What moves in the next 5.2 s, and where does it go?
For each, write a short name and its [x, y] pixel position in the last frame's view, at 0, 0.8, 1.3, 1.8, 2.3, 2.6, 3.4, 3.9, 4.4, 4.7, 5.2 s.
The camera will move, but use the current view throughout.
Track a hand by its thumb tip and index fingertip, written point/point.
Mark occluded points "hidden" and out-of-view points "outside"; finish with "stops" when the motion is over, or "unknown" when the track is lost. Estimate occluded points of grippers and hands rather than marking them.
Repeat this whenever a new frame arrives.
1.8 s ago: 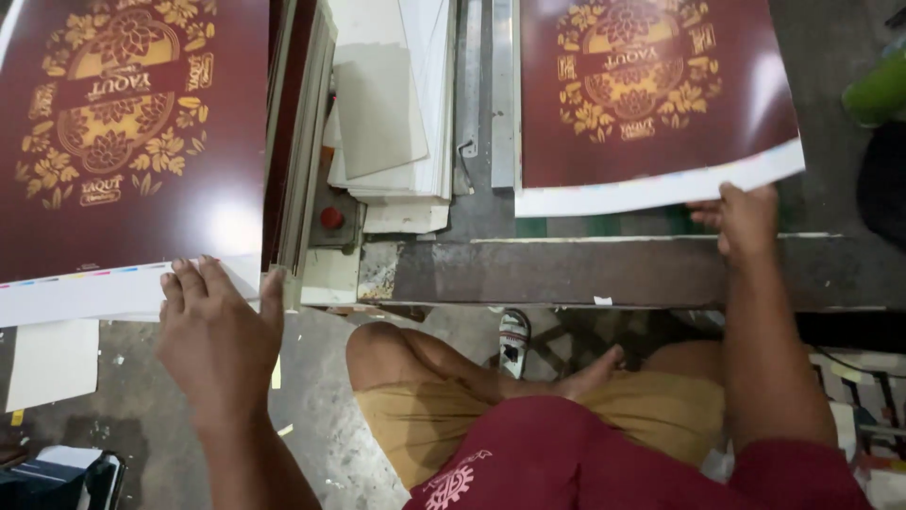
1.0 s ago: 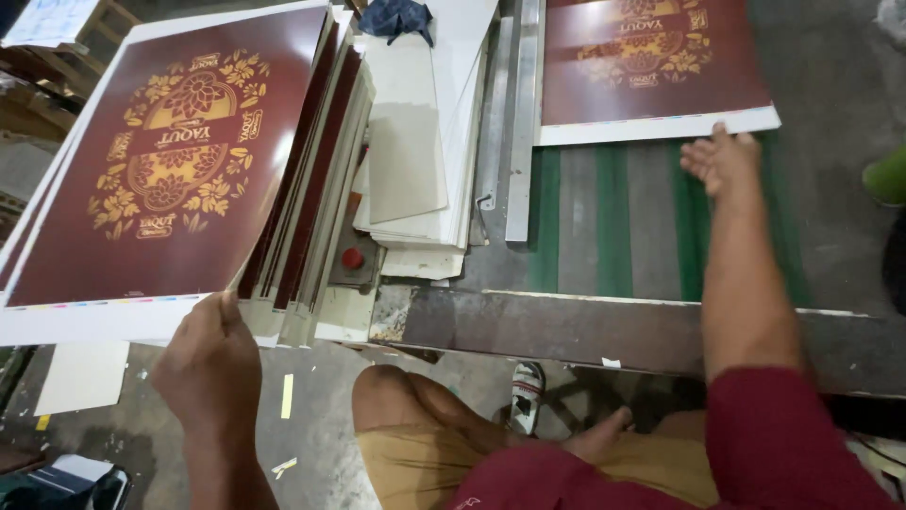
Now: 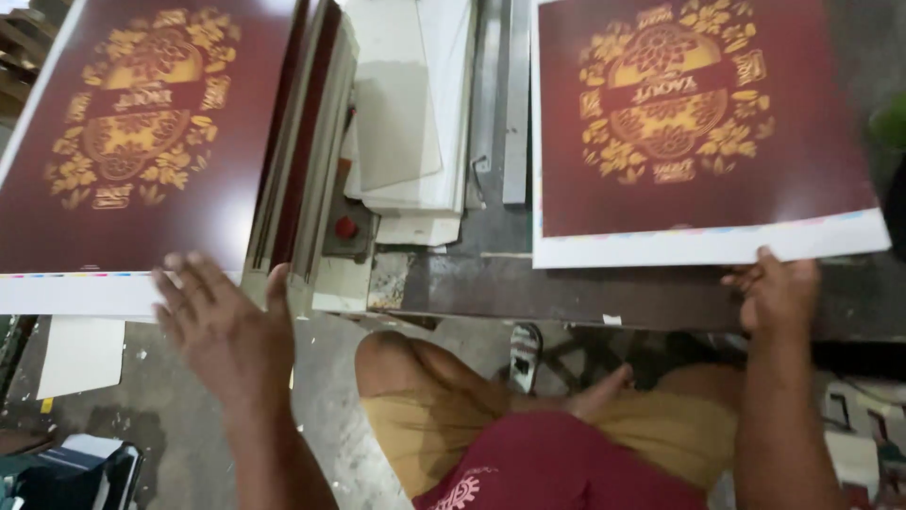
maroon and gold printed sheet: [668, 92] outside outside hidden hidden hidden hidden hidden hidden hidden hidden
maroon and gold printed sheet: [142, 102] [138, 114] [402, 109] [676, 115] [667, 61] [662, 15] [662, 23] hidden hidden hidden hidden
maroon and gold printed sheet: hidden [165, 91] [165, 91] [165, 91] [165, 91] [171, 95] [398, 118] [682, 123] [655, 52] [660, 14] [661, 35]
maroon and gold printed sheet: hidden hidden hidden hidden hidden hidden [183, 99] [183, 99] [172, 86] [182, 105] [234, 105]
left hand: [278, 268]/[214, 254] [152, 262]/[158, 292] [603, 273]/[584, 251] [258, 275]/[183, 266] [246, 288]/[207, 298] [213, 275]/[205, 309] [581, 286]/[568, 270] [319, 277]/[259, 254] [296, 269]/[252, 240] [270, 263]/[256, 268] [339, 235]/[325, 223]
right hand: [760, 250]/[773, 235] [709, 156]/[715, 150] [525, 305]/[530, 272] [778, 262]/[793, 244] [730, 167]/[733, 160] [727, 141]/[737, 136] [524, 319]/[528, 288] [753, 290]/[754, 277] [709, 171]/[707, 160] [708, 132]/[703, 131] [565, 242]/[561, 219]

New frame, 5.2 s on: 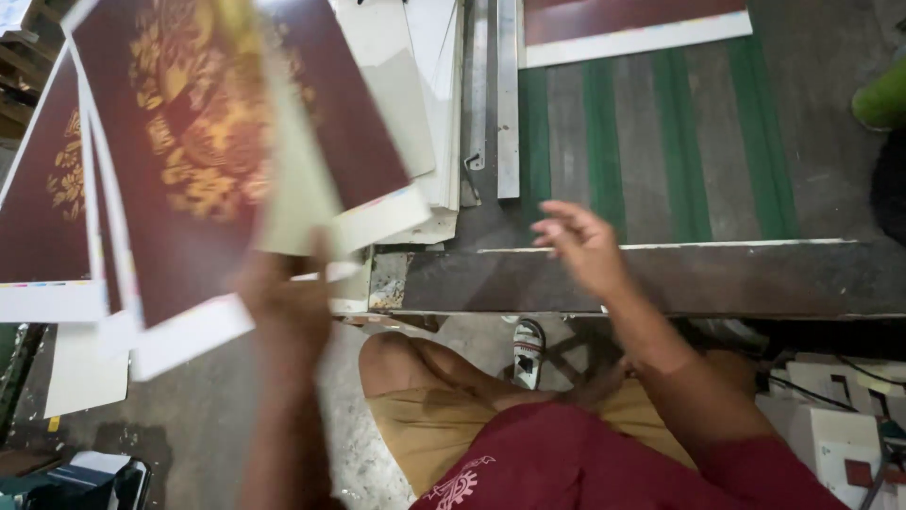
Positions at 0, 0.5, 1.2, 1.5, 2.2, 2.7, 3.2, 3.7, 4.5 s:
maroon and gold printed sheet: [198, 106] [566, 72] [631, 16] outside outside hidden hidden hidden hidden
maroon and gold printed sheet: [337, 120] [337, 120] [222, 96] [196, 94] [567, 80] [643, 95] [632, 25] outside hidden
maroon and gold printed sheet: hidden hidden hidden [322, 119] [322, 119] [219, 106] [220, 118] [342, 69] [647, 103]
maroon and gold printed sheet: hidden hidden hidden hidden hidden hidden [394, 203] [394, 203] [225, 115]
left hand: [319, 231]/[304, 220] [471, 254]/[442, 208] [330, 268]/[315, 249] [231, 230]/[226, 222] [439, 275]/[410, 237] [284, 255]/[283, 238] [295, 276]/[281, 247] [472, 252]/[476, 222] [295, 269]/[294, 244]
right hand: [551, 228]/[546, 205] [646, 231]/[650, 218] [699, 127]/[692, 125] [680, 136]/[684, 126] [673, 222]/[683, 197] [729, 221]/[735, 211] [703, 117]/[703, 113] [551, 252]/[543, 216] [733, 237]/[731, 228]

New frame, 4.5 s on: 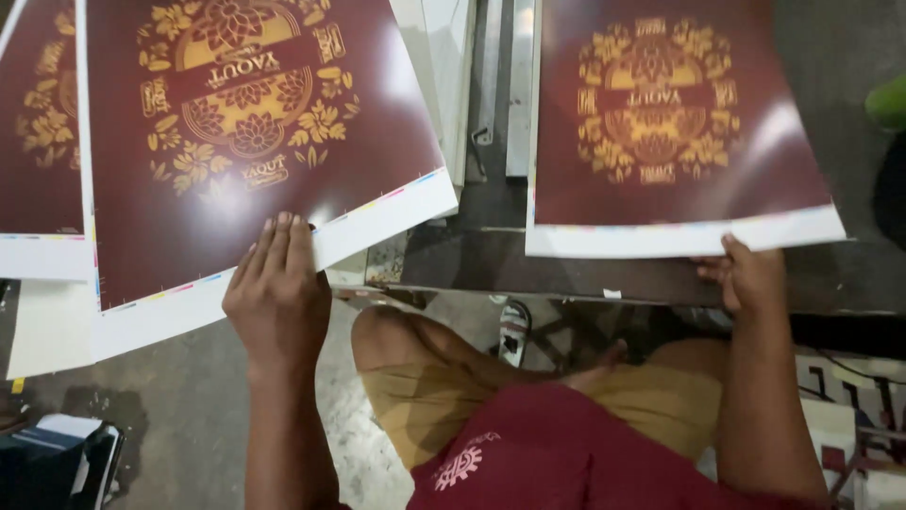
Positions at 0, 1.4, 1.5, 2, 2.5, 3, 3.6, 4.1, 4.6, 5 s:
maroon and gold printed sheet: [655, 99] outside hidden hidden hidden hidden hidden hidden hidden hidden
maroon and gold printed sheet: [238, 74] [661, 128] [654, 117] [663, 85] [692, 123] [692, 123] hidden hidden hidden hidden
maroon and gold printed sheet: [42, 106] [42, 106] [42, 106] [133, 79] [356, 158] [574, 156] [678, 144] [688, 61] outside outside
maroon and gold printed sheet: hidden hidden hidden hidden [113, 82] [113, 82] [113, 82] [128, 96] [628, 138] [705, 97]
left hand: [298, 246]/[298, 220] [276, 234]/[194, 218] [266, 253]/[191, 232] [217, 245]/[215, 273] [476, 292]/[466, 314] [350, 267]/[332, 243] [241, 211]/[220, 197] [210, 216]/[213, 241] [629, 274]/[621, 280] [458, 211]/[460, 164]
right hand: [726, 237]/[724, 228] [763, 281]/[769, 267] [746, 265]/[758, 248] [736, 200]/[732, 196] [549, 317]/[544, 281] [695, 304]/[713, 286] [784, 283]/[803, 265] [772, 179]/[771, 168] [555, 325]/[580, 251] [692, 265]/[690, 253]

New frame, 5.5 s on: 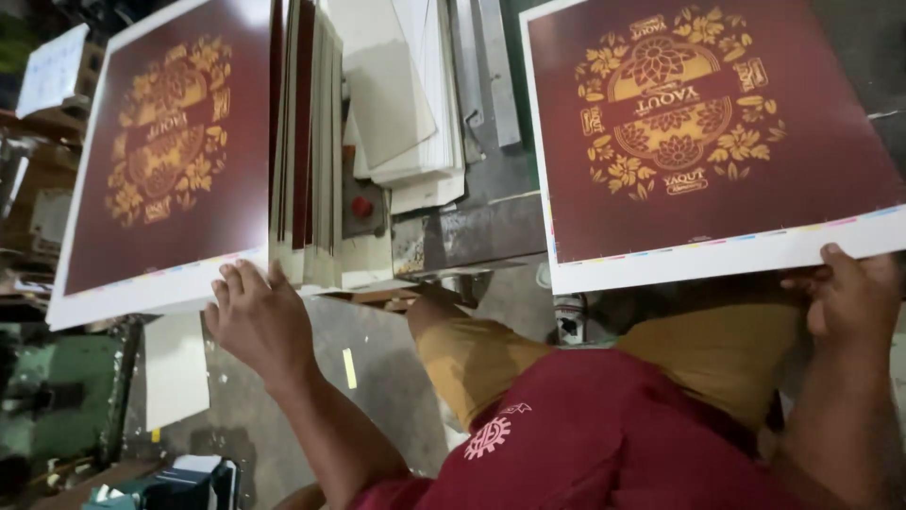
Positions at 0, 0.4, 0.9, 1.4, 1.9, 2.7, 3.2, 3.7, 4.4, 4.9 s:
maroon and gold printed sheet: [665, 102] [631, 79] [542, 29] [542, 29] hidden hidden hidden hidden hidden hidden
maroon and gold printed sheet: [170, 130] [121, 179] [119, 214] [389, 146] [628, 106] [605, 2] [501, 19] hidden hidden hidden
maroon and gold printed sheet: hidden hidden [127, 141] [127, 141] [127, 141] [86, 174] [169, 210] [537, 70] [642, 60] outside
maroon and gold printed sheet: hidden hidden hidden hidden hidden hidden [53, 225] [53, 225] [100, 185] [72, 176]
left hand: [276, 265]/[237, 263] [240, 275]/[245, 303] [266, 287]/[274, 311] [558, 272]/[539, 256] [268, 264]/[209, 270] [218, 278]/[218, 303] [406, 257]/[405, 264] [428, 240]/[418, 242] [236, 273]/[229, 292] [216, 287]/[220, 317]
right hand: [824, 251]/[832, 228] [796, 142]/[793, 126] [688, 202]/[692, 182] [596, 242]/[586, 228] [804, 224]/[813, 200] [743, 67]/[737, 61] [554, 244]/[549, 218] [686, 219]/[698, 197] [785, 196]/[791, 178] [713, 68]/[715, 56]

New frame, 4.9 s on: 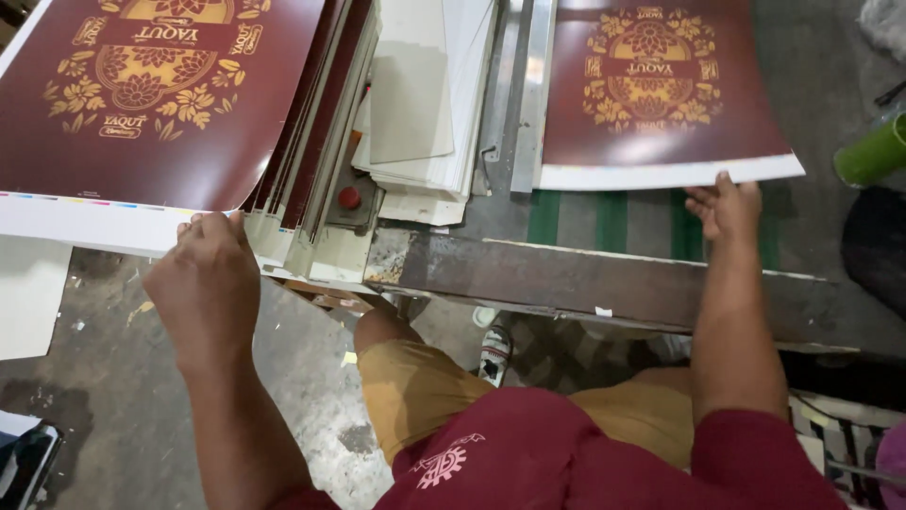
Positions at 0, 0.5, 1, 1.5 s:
maroon and gold printed sheet: [651, 71] [660, 3] [660, 3] hidden
maroon and gold printed sheet: [163, 37] [245, 55] [582, 89] [713, 125]
left hand: [232, 213]/[223, 247] [375, 223]/[369, 239] [468, 278]/[476, 232] [313, 193]/[263, 166]
right hand: [723, 170]/[725, 160] [549, 248]/[549, 231] [692, 271]/[704, 254] [813, 273]/[819, 265]

